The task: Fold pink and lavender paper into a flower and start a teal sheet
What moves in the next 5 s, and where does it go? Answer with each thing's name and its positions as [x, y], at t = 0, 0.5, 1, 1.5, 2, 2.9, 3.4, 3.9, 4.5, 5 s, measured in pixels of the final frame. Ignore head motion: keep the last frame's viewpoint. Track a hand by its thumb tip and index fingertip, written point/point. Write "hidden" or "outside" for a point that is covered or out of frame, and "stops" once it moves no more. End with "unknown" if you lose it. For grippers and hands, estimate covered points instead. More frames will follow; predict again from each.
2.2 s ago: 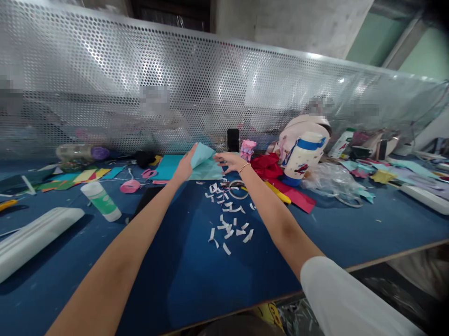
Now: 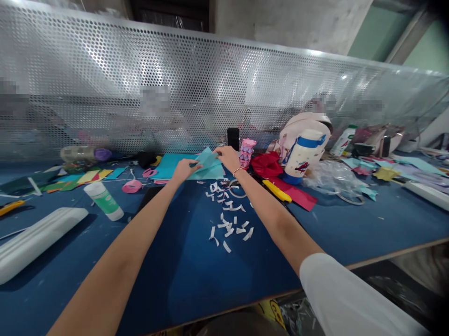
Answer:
light teal paper sheet: [207, 165] [206, 166] [207, 166] [207, 166] [207, 166] [209, 152] [205, 117] [204, 99] [204, 104] [218, 183]
pile of white paper scraps: [229, 216] [229, 216] [229, 216] [229, 216] [229, 216] [229, 216] [227, 225] [231, 201] [231, 196] [231, 196]
left hand: [201, 165]/[199, 163] [201, 164]/[198, 163] [200, 164]/[198, 163] [200, 165]/[197, 163] [201, 167]/[199, 164] [203, 148]/[200, 152] [188, 122]/[190, 118] [184, 113]/[185, 106] [185, 119]/[187, 114] [203, 177]/[204, 168]
right hand: [217, 157]/[212, 154] [217, 157]/[212, 155] [218, 157]/[211, 154] [209, 153]/[211, 156] [219, 159]/[216, 158] [223, 115]/[220, 113] [198, 220]/[176, 213] [204, 254]/[184, 231] [239, 177]/[231, 165] unknown

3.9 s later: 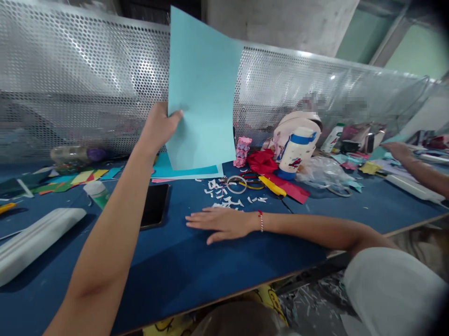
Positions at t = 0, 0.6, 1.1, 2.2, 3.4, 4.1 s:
light teal paper sheet: [202, 98] [202, 103] [216, 180] [244, 218] [239, 220] [235, 218]
left hand: [183, 112]/[184, 104] [183, 117]/[185, 112] [202, 173]/[203, 165] [205, 204]/[205, 189] [204, 267]/[217, 235] [202, 253]/[210, 234]
right hand: [206, 247]/[185, 226] [237, 173]/[229, 162] unknown

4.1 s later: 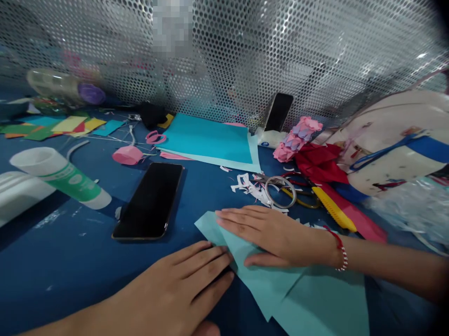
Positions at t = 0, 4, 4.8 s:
light teal paper sheet: [295, 280] hidden [281, 262]

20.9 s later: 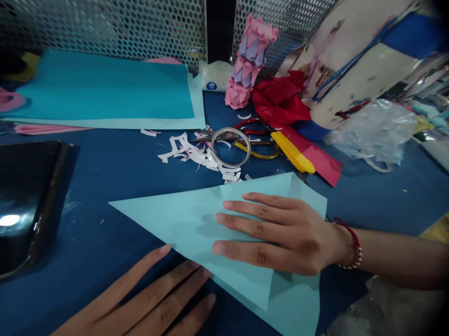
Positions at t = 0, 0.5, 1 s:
light teal paper sheet: [242, 245] [248, 253] [250, 285]
right hand: [245, 259]/[217, 253] [267, 202]/[243, 199] [261, 222]/[229, 215]

